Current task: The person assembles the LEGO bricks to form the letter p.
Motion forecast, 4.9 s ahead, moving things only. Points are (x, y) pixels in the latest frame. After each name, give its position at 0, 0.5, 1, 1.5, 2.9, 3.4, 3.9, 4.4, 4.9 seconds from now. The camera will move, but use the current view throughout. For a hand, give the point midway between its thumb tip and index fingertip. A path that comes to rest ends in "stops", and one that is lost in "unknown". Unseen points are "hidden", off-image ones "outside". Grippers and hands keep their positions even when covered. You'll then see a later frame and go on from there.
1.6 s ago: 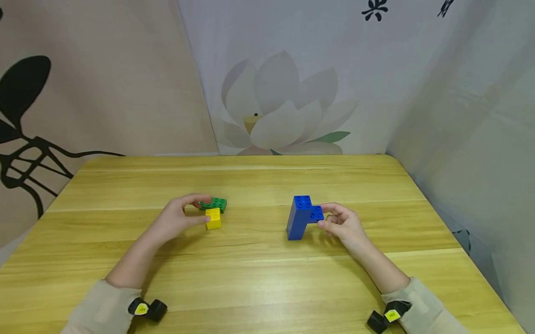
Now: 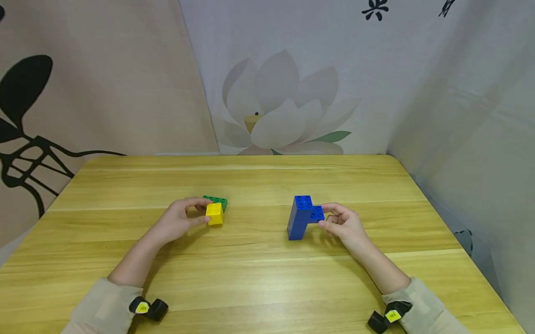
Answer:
yellow square brick: (215, 214) (217, 208) (222, 206) (233, 205) (293, 198) (316, 198) (329, 198) (329, 201) (328, 204)
left hand: (207, 211) (209, 206) (214, 204) (224, 204) (284, 196) (307, 195) (320, 196) (321, 198) (321, 201)

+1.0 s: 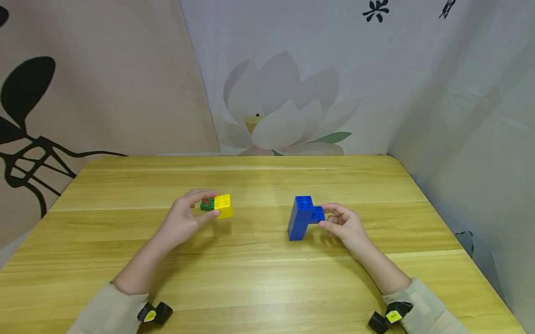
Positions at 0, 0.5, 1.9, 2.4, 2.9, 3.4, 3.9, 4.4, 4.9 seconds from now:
yellow square brick: (223, 206) (234, 205) (294, 198) (316, 198) (330, 199) (329, 201) (329, 205) stops
left hand: (215, 204) (225, 204) (285, 197) (308, 196) (321, 197) (322, 198) (322, 202) stops

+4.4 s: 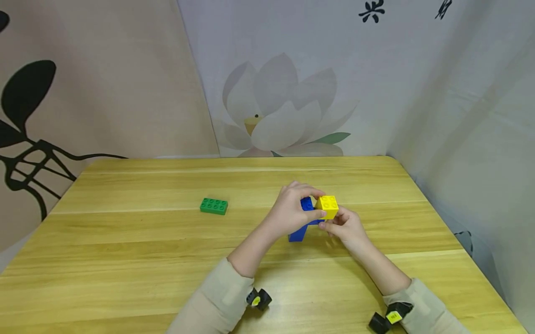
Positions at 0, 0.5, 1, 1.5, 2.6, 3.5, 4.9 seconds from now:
left hand: (321, 204) (319, 205) (319, 205) (320, 206) (297, 199) (260, 198) (210, 192)

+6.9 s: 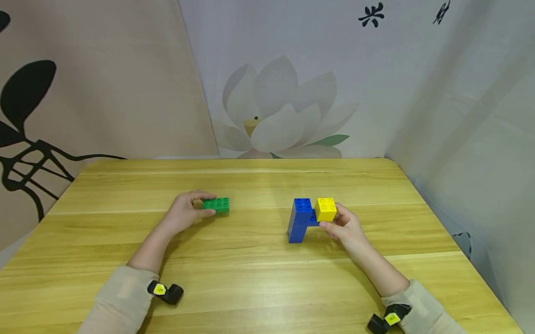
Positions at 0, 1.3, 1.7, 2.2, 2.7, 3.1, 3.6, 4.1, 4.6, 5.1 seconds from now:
flat green brick: (216, 205) (237, 195) (250, 194) (271, 195) (293, 199) (303, 197) (309, 196) stops
left hand: (211, 204) (234, 196) (248, 196) (269, 196) (289, 199) (301, 198) (308, 197) stops

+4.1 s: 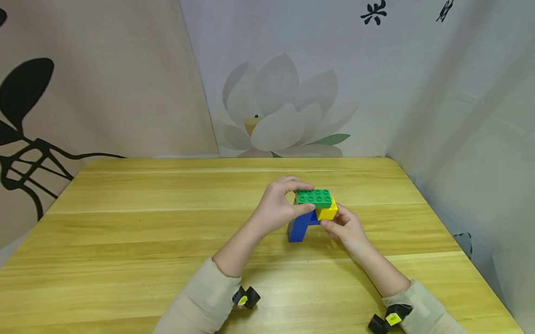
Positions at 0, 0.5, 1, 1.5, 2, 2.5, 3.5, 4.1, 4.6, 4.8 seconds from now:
flat green brick: (313, 199) (314, 199) (313, 200) (313, 201) (314, 200) (314, 200) (313, 199) (305, 191) stops
blue square brick: (305, 216) (305, 216) (305, 216) (305, 216) (305, 216) (305, 216) (307, 213) (299, 207) stops
left hand: (310, 198) (310, 199) (309, 200) (310, 201) (310, 201) (309, 200) (299, 200) (290, 191) stops

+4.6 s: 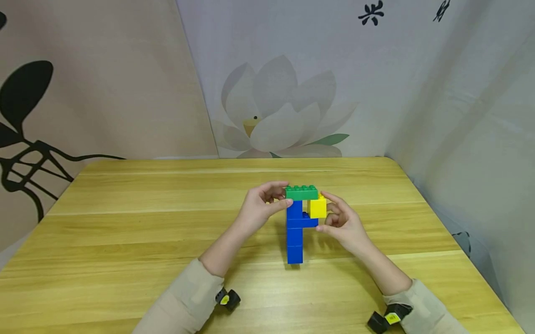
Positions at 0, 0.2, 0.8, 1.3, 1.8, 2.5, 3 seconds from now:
yellow square brick: (318, 207) (317, 207) (314, 206) (309, 206) (306, 206) (304, 209) (303, 210)
flat green brick: (302, 192) (301, 192) (299, 193) (294, 194) (291, 196) (290, 199) (290, 200)
left hand: (286, 192) (285, 192) (282, 200) (279, 202) (277, 204) stops
right hand: (313, 209) (313, 209) (310, 210) (305, 209) (302, 210) stops

